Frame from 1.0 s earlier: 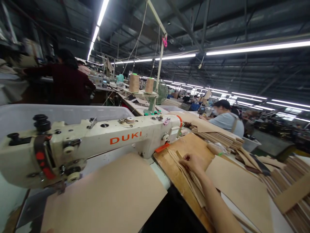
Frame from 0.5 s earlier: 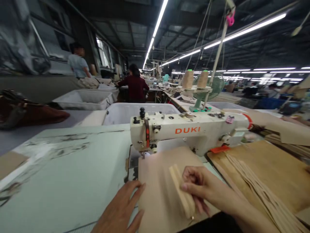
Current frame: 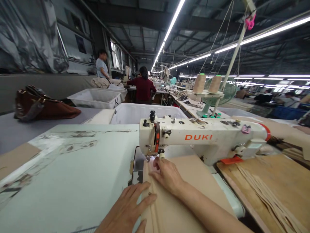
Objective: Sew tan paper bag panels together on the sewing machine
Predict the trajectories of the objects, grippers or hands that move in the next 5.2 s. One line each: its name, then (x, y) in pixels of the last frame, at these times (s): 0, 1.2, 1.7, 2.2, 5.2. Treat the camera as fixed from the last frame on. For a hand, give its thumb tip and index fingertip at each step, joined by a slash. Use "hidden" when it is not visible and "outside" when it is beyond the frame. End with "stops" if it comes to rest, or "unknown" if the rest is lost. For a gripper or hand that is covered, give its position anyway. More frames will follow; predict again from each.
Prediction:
tan rectangular panel: (186, 191) (183, 188) (179, 181) (183, 186) (200, 197)
tan zipper strip: (152, 197) (142, 201) (149, 199) (148, 200) hidden
tan panel with zipper slot: (17, 160) (17, 160) outside outside (131, 205)
left hand: (136, 216)/(155, 197) (150, 218)/(152, 199) outside outside (161, 213)/(157, 221)
right hand: (153, 175)/(153, 169) (154, 186)/(147, 177) (155, 189)/(149, 180) (155, 188)/(149, 181) (156, 193)/(149, 179)

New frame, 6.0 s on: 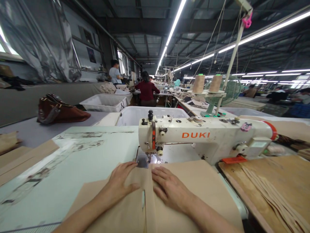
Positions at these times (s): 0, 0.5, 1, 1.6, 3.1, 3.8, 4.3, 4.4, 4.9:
tan rectangular panel: (194, 194) (198, 195) (195, 187) (192, 193) (190, 189) (187, 181) (185, 172) stops
tan zipper strip: hidden (153, 191) (152, 193) (150, 197) (150, 198) (150, 194) (150, 185) stops
tan panel with zipper slot: (116, 204) (128, 200) (124, 190) (118, 197) (116, 192) (116, 187) (120, 178) stops
left hand: (137, 183)/(138, 165) (146, 163)/(146, 162) (146, 175)/(151, 166) (145, 187)/(148, 171) (147, 188)/(152, 173) (146, 187)/(151, 171) (146, 180)/(151, 164) stops
right hand: (155, 189)/(147, 177) (157, 190)/(149, 182) (157, 191)/(149, 185) (156, 192)/(150, 182) (158, 176)/(150, 170) (160, 178)/(150, 169) (159, 170)/(150, 163) stops

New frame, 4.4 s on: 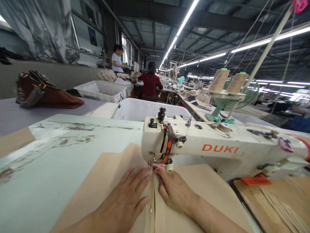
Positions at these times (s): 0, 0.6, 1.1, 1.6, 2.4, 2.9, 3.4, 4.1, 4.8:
tan rectangular panel: (201, 197) (201, 195) (216, 219) outside (205, 231) outside outside outside outside
tan zipper strip: (151, 207) (152, 205) (153, 221) outside outside outside outside outside outside
tan panel with zipper slot: (110, 194) (111, 193) (109, 212) outside outside outside outside hidden outside
left hand: (146, 197)/(153, 176) (146, 196)/(154, 175) (144, 213)/(152, 187) unknown
right hand: (163, 184)/(152, 173) (162, 184)/(152, 171) (170, 206)/(160, 186) outside (160, 220)/(152, 216) outside outside outside outside

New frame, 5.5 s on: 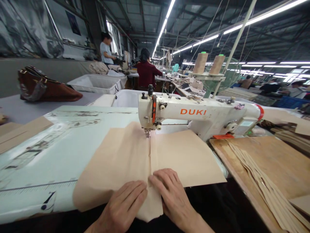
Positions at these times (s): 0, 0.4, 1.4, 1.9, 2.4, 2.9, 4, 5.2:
tan rectangular panel: (184, 159) (185, 158) (179, 143) (178, 141) (177, 139) (181, 141) (180, 134) (176, 131)
tan zipper strip: (150, 162) (150, 161) (150, 148) (149, 144) (149, 140) (149, 143) (149, 137) hidden
tan panel with zipper slot: (120, 170) (118, 168) (124, 143) (123, 141) (122, 139) (122, 147) (124, 139) (124, 132)
left hand: (138, 198)/(148, 192) (142, 199)/(150, 193) (146, 152)/(149, 142) unknown
right hand: (163, 191)/(150, 180) (152, 193)/(145, 184) unknown

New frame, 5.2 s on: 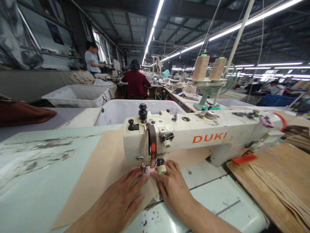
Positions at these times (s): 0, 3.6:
tan panel with zipper slot: (107, 175) (189, 181)
left hand: (140, 194)/(150, 177) (141, 204)/(151, 196)

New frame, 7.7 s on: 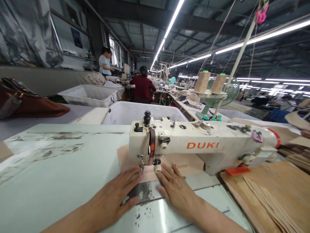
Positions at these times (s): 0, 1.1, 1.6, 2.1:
tan zipper strip: (170, 167) (166, 171) (166, 172) (159, 173)
left hand: (134, 202)/(141, 179) (136, 209)/(142, 178) stops

